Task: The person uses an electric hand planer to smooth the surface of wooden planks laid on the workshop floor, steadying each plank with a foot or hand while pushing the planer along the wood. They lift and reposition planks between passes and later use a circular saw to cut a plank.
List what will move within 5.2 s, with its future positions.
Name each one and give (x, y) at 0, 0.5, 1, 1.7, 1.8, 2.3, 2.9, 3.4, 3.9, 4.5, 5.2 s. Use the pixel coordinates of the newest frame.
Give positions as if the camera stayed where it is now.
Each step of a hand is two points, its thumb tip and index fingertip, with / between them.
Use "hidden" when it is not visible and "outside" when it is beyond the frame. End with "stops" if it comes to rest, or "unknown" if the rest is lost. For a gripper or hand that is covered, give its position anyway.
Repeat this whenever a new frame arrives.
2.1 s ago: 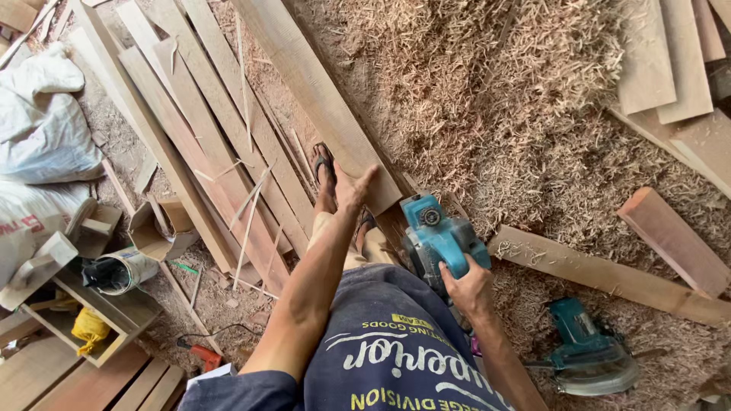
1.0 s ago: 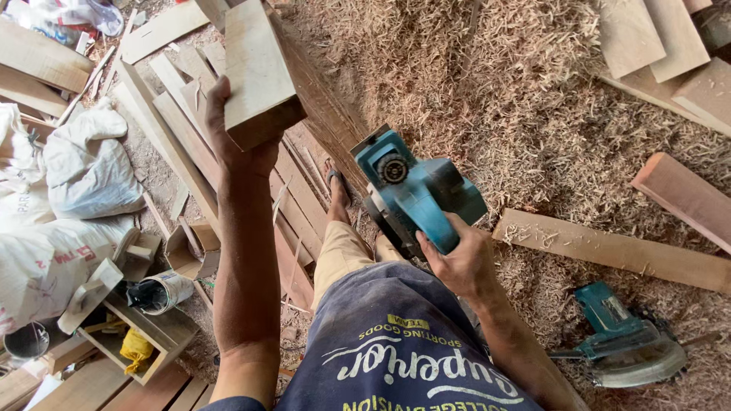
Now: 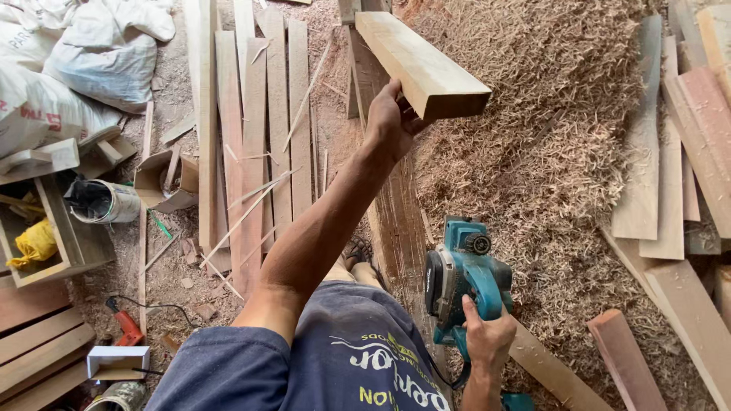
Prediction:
teal electric hand planer: (468, 277) (465, 278) (436, 246) (418, 200) (417, 187) (408, 81) outside (395, 14) (421, 213) (411, 93) (402, 118)
pale wooden plank: (417, 60) (406, 76) (381, 131) (385, 110) stops
left hand: (395, 81)/(415, 82) (391, 91)/(401, 106) (383, 168)/(374, 159) (379, 138)/(377, 122) (378, 135)/(376, 120) (379, 139)/(375, 123) (383, 132)/(375, 103) (369, 115)/(367, 104) (373, 84)/(366, 72) (365, 87)/(365, 73) (377, 80)/(370, 55)
right hand: (468, 298)/(475, 296) (461, 297)/(467, 299) (432, 262)/(439, 266) (412, 214)/(420, 220) (411, 200)/(419, 205) (402, 92)/(412, 98) outside (389, 15)/(399, 21) (416, 228)/(422, 232) (404, 108)/(411, 114) unknown

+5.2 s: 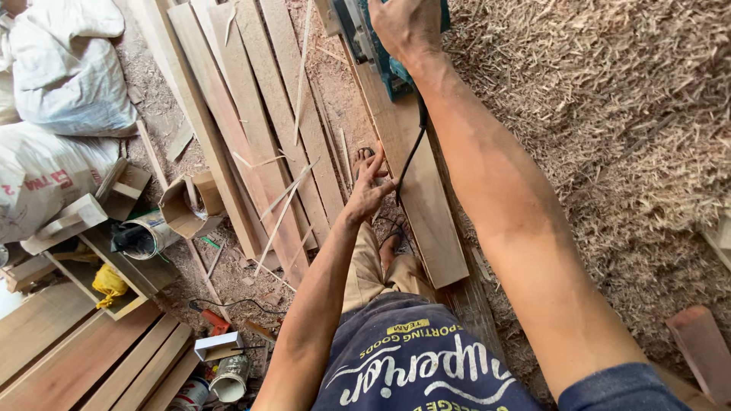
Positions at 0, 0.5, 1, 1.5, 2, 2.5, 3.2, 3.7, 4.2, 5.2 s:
teal electric hand planer: (444, 258) (439, 281) (446, 290) (386, 124) (357, 38) (457, 313) (509, 395) (505, 385) (505, 381) (506, 389)
pale wooden plank: (405, 148) (405, 148) (405, 148) (405, 148) (405, 148) (405, 148) (413, 188) (415, 172) (439, 182) (438, 162)
left hand: (401, 179)/(383, 138) (385, 131)/(371, 112) (388, 124)/(382, 122) (364, 168)/(372, 152) (365, 172)/(370, 156) (411, 203)/(375, 180) (457, 332)/(451, 305) (438, 333)/(458, 299) (455, 377)/(455, 336) (435, 382)/(455, 351)

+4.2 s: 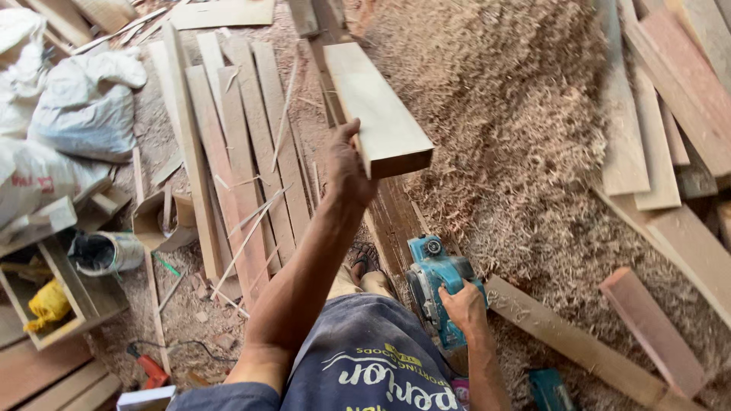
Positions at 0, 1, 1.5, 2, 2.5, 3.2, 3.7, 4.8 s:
teal electric hand planer: (443, 285) (443, 285) (443, 287) (443, 282) (418, 236) (398, 186) (376, 112) outside
pale wooden plank: (372, 103) (369, 91) (363, 92) (356, 143) (365, 158) (364, 136) stops
left hand: (356, 126)/(363, 123) (338, 119)/(358, 112) (323, 117)/(349, 112) (347, 184)/(352, 187) (361, 166)/(350, 163) (354, 142)/(342, 125) (344, 143)/(343, 127) (343, 110)/(327, 83)
right hand: (440, 288)/(449, 289) (440, 288)/(448, 292) (440, 289)/(448, 295) (437, 290)/(447, 288) (415, 253)/(423, 256) (395, 203)/(403, 206) (371, 126)/(380, 127) outside

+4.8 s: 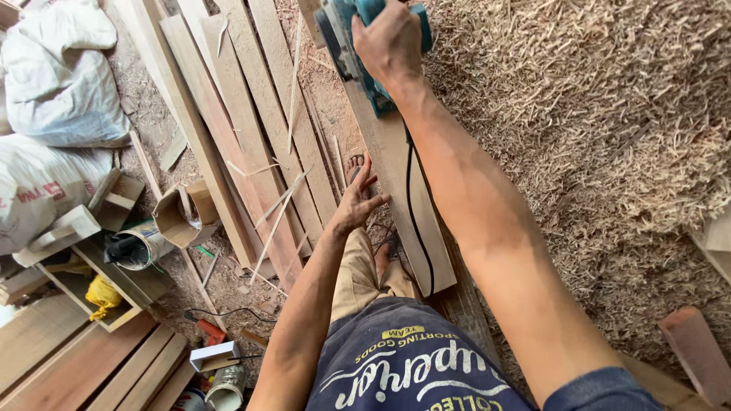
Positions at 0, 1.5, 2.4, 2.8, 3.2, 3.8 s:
teal electric hand planer: (371, 34) (451, 328) (413, 225) (380, 139) (344, 47) (436, 256)
left hand: (390, 197)/(366, 154) (405, 187)/(374, 176) (397, 250)/(403, 230) (418, 253)/(392, 216) (413, 250)/(389, 212) (379, 210)/(367, 192)
right hand: (348, 5)/(361, 11) (447, 352)/(456, 352) (411, 243)/(424, 241) (378, 152)/(392, 152) (328, 38)/(341, 38) (430, 276)/(438, 264)

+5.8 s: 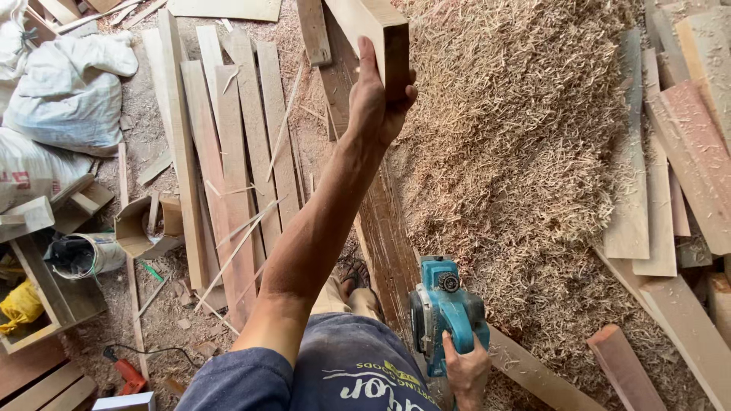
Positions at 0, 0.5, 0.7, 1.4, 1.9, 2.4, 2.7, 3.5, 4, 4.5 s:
teal electric hand planer: (448, 313) (445, 319) (449, 306) (388, 177) (352, 32) (361, 78) (377, 163) outside (346, 36) (388, 195)
pale wooden plank: (371, 29) (365, 44) (359, 82) (351, 81) (345, 60) (346, 67) (348, 73) (344, 62) (349, 87) (356, 103)
left hand: (359, 43)/(395, 54) (354, 62)/(380, 71) (385, 119)/(376, 116) (345, 108)/(345, 89) (342, 116)/(351, 103) (342, 117)/(348, 94) (341, 109)/(346, 85) (333, 99)/(342, 69) (342, 120)/(348, 107) (351, 124)/(347, 95)
right hand: (448, 334)/(450, 342) (443, 335)/(448, 337) (446, 326)/(452, 328) (386, 195)/(394, 204) (346, 45)/(356, 47) (358, 92)/(365, 93) (373, 180)/(381, 188) outside (337, 42)/(348, 49) (384, 217)/(392, 223)

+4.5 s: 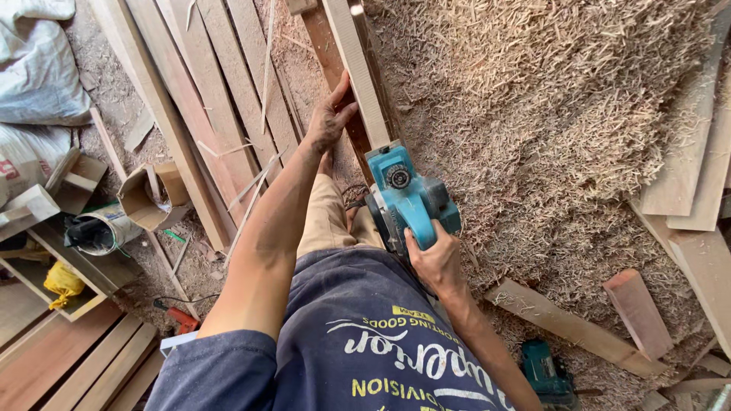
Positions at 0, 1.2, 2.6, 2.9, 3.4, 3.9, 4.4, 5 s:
teal electric hand planer: (410, 203) outside (475, 291) (476, 290) (468, 287) (471, 286) (429, 218) (412, 191)
pale wooden plank: (360, 74) (342, 29) (359, 67) (343, 34) (354, 38) (372, 104) (366, 101) (363, 89)
left hand: (357, 105)/(348, 67) (336, 80)/(346, 42) (417, 199)/(375, 151) (386, 152)/(334, 104) (408, 135)/(307, 75) (421, 205)/(371, 152) (370, 184)/(361, 147) (437, 220)/(358, 174)
right hand: (407, 231)/(415, 235) outside (468, 309)/(475, 311) (468, 309)/(474, 309) (461, 306)/(466, 305) (463, 304)/(472, 305) (424, 245)/(430, 243) (400, 234)/(412, 230)

